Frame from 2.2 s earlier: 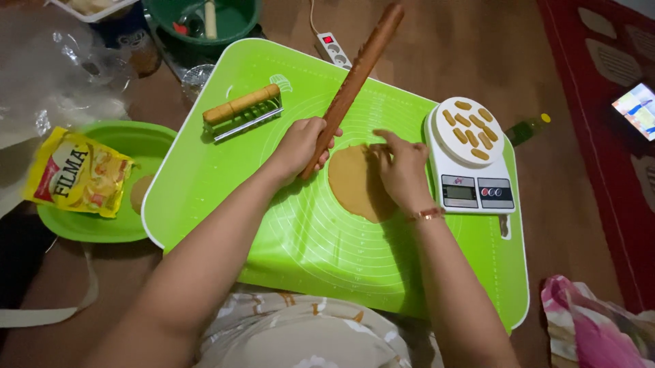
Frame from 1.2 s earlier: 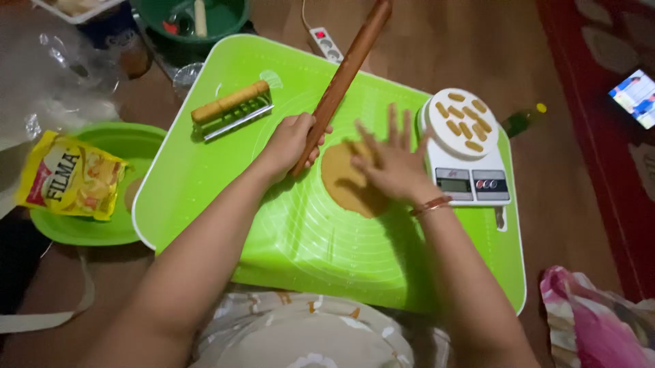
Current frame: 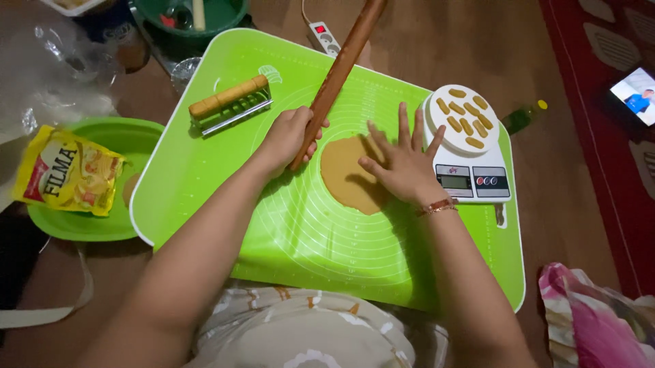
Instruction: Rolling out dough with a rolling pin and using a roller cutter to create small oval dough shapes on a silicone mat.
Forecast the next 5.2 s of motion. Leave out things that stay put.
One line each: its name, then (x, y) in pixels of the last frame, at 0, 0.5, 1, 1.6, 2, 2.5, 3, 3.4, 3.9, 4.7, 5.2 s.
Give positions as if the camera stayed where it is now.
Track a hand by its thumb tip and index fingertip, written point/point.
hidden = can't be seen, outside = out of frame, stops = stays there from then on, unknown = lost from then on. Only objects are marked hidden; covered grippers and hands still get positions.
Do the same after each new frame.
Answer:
wooden rolling pin: (338, 76) (337, 76) (335, 78) (317, 80) (318, 79) (310, 74) (301, 111) (307, 120) stops
metal dough cutter with wooden handle: (231, 105) (231, 105) (231, 105) (231, 105) (231, 105) (231, 105) (231, 105) (226, 101) (360, 186) (376, 188) (378, 188)
left hand: (307, 110)/(325, 124) (307, 111)/(326, 125) (306, 111)/(324, 125) (294, 105)/(310, 118) (292, 106)/(307, 118) (284, 105)/(302, 115) (286, 132)/(271, 103) (210, 102)/(204, 100) (339, 191)/(342, 174) (357, 195)/(359, 177) (358, 197)/(363, 178)
right hand: (358, 166)/(368, 129) (348, 168)/(356, 138) (356, 168)/(360, 129) (298, 155)/(333, 110) (329, 144)/(364, 107) (322, 127)/(349, 88) (339, 127)/(358, 92) (491, 241)/(486, 217) (487, 253)/(490, 239) (480, 251)/(477, 241) (479, 250)/(475, 241)

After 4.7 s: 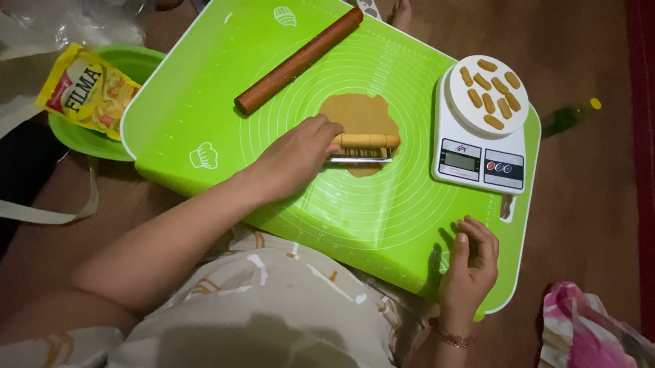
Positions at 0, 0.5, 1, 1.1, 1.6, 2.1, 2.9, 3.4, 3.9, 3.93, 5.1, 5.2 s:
metal dough cutter with wooden handle: (358, 147) (359, 146) (366, 156) (367, 156) (372, 150) (374, 149) (374, 145) (373, 145) (376, 146) (376, 146) (377, 143) (383, 135)
left hand: (335, 151)/(340, 131) (336, 153)/(344, 133) (357, 174)/(361, 143) (357, 173)/(363, 141) (361, 170)/(373, 139) (363, 169)/(383, 136) (375, 157)/(385, 143) (376, 157)/(388, 133) (371, 159)/(395, 132) (370, 158)/(394, 132) (379, 156)/(396, 129) (378, 151)/(388, 122)

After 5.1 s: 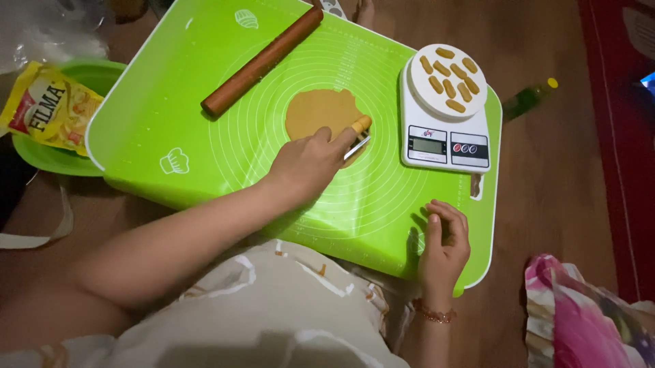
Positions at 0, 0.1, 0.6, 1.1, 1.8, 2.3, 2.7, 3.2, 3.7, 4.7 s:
metal dough cutter with wooden handle: (348, 138) (352, 129) (303, 119) (325, 123) (328, 127) (327, 121) (324, 121) (323, 122) (324, 123) (282, 69)
left hand: (350, 149)/(364, 122) (348, 145)/(355, 116) (303, 127)/(297, 112) (323, 134)/(320, 121) (321, 136)/(334, 120) (315, 142)/(332, 120) (315, 143)/(332, 122) (313, 141)/(330, 122) (315, 138)/(329, 119) (280, 71)/(273, 52)

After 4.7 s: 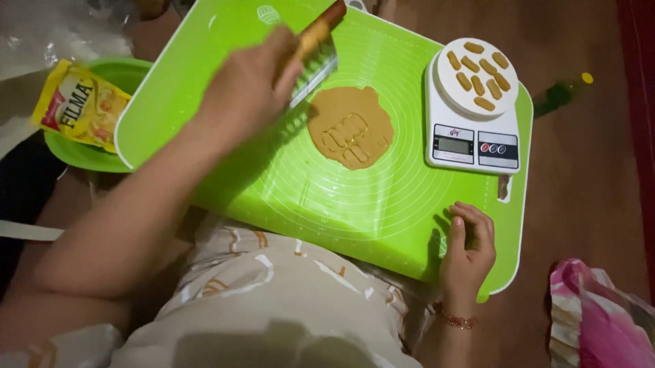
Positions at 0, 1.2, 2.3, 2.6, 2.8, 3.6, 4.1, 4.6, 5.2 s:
metal dough cutter with wooden handle: (305, 64) (323, 105) (322, 107) (323, 107) (316, 67) (259, 105) (367, 88) (368, 87) (370, 95)
left hand: (303, 67)/(296, 48) (319, 119)/(342, 97) (310, 120)/(330, 103) (313, 115)/(330, 95) (309, 67)/(300, 49) (248, 102)/(240, 84) (358, 81)/(370, 69) (363, 76)/(371, 70) (366, 83)/(374, 76)

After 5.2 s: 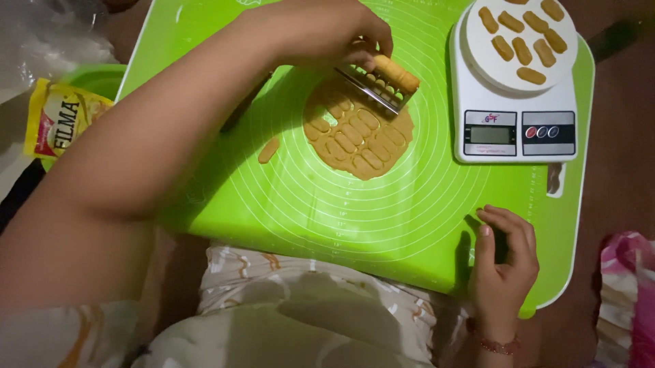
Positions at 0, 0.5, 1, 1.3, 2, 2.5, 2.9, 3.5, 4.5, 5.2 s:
metal dough cutter with wooden handle: (380, 80) (372, 85) (373, 84) (375, 85) (378, 88) (379, 86) (377, 82) outside (332, 18) (332, 18)
left hand: (372, 66)/(383, 55) (367, 73)/(376, 59) (364, 72)/(373, 60) (352, 73)/(360, 66) (354, 68)/(366, 69) (364, 66)/(371, 68) (348, 61)/(366, 65) (369, 3)/(355, 12) outside outside
right hand: (485, 226)/(483, 214) (484, 226)/(482, 214) (484, 225)/(482, 215) (485, 225)/(482, 218) (480, 223)/(480, 215) (480, 223)/(480, 214) (480, 222)/(479, 213) (479, 227)/(480, 216) (274, 161)/(286, 135) (329, 127)/(341, 105)

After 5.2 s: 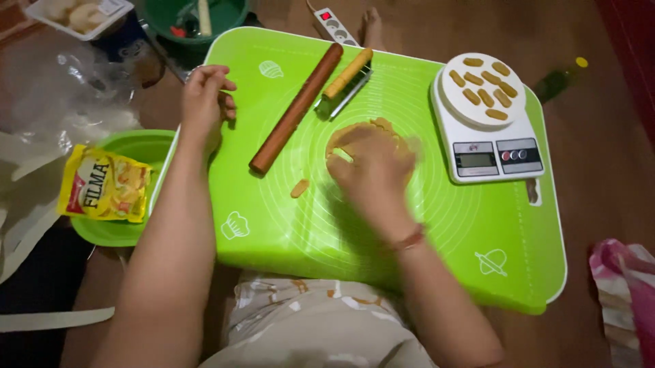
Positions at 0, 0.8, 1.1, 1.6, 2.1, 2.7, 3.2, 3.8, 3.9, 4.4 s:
white digital kitchen scale: (486, 120) (486, 120) (486, 120) (486, 120) (486, 120) (480, 117) (479, 128) (476, 135) stops
left hand: (220, 74)/(225, 70) (220, 81)/(220, 75) (222, 82)/(222, 76) (221, 82)/(220, 75) (221, 82)/(220, 76) (225, 81)/(223, 77) stops
right hand: (347, 164)/(355, 147) (519, 149)/(566, 126) (515, 154)/(561, 123) (498, 156)/(550, 126) (527, 131)/(550, 128) (449, 147)/(531, 91) (436, 162)/(518, 115) (478, 155)/(512, 136) (515, 97)/(533, 88) (491, 48)/(496, 33)

